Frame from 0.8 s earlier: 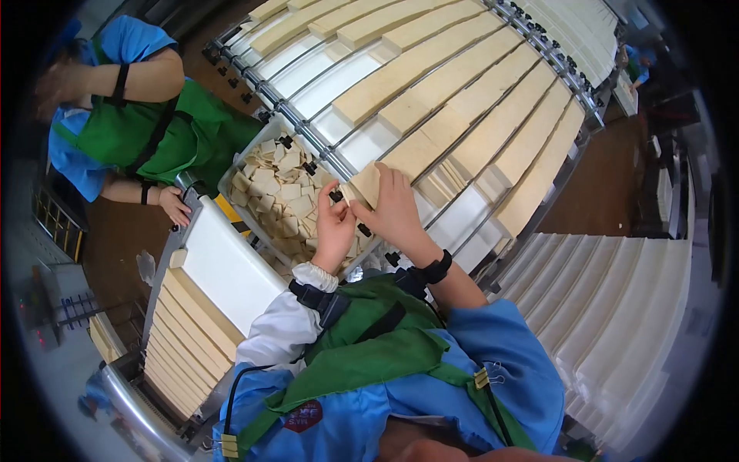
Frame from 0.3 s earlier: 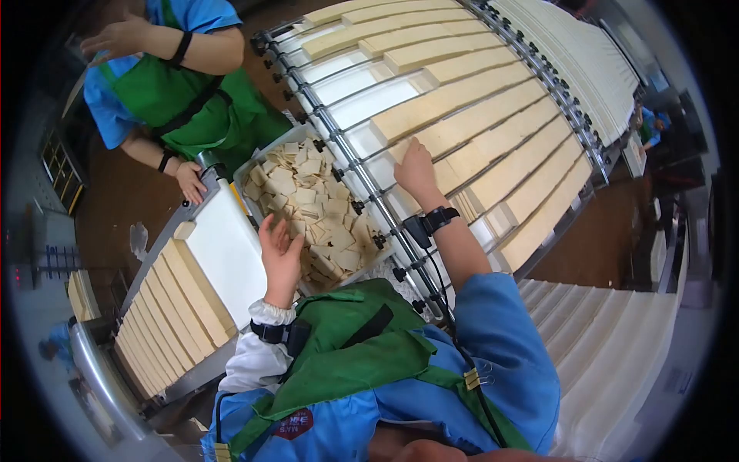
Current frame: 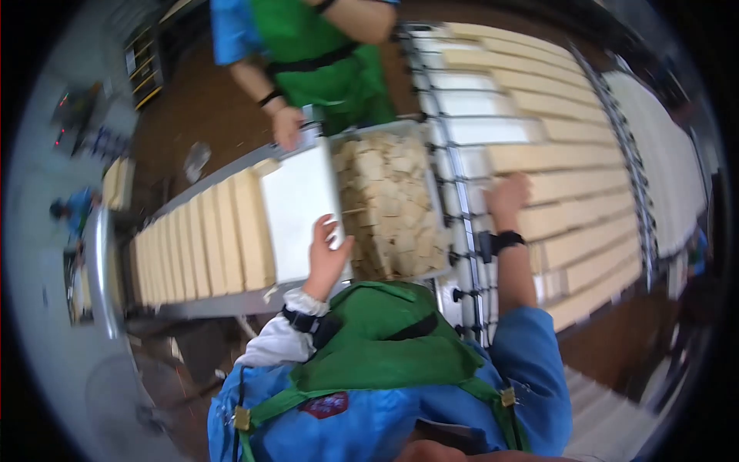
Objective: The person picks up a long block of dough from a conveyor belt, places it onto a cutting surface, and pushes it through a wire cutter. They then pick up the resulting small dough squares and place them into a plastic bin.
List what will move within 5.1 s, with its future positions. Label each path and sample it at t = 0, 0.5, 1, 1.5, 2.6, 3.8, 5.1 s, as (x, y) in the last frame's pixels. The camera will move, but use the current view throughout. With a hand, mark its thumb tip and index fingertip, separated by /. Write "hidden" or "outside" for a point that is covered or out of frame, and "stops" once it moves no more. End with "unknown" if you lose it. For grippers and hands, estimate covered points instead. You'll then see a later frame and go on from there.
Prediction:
long block of sliced dough: (254, 229) (254, 229) (254, 233) (266, 230) (489, 312) (530, 306) (550, 292)
left hand: (350, 237)/(329, 215) (282, 285)/(260, 279) (268, 285)/(259, 270) (274, 280)/(263, 264) (438, 343)/(450, 303) (493, 317)/(493, 290) (391, 259)/(388, 234)
right hand: (485, 189)/(522, 174) (368, 183)/(371, 156) (238, 203)/(238, 180) (259, 190)/(263, 168) (524, 322)/(535, 285) (543, 297)/(552, 297) (492, 232)/(504, 230)

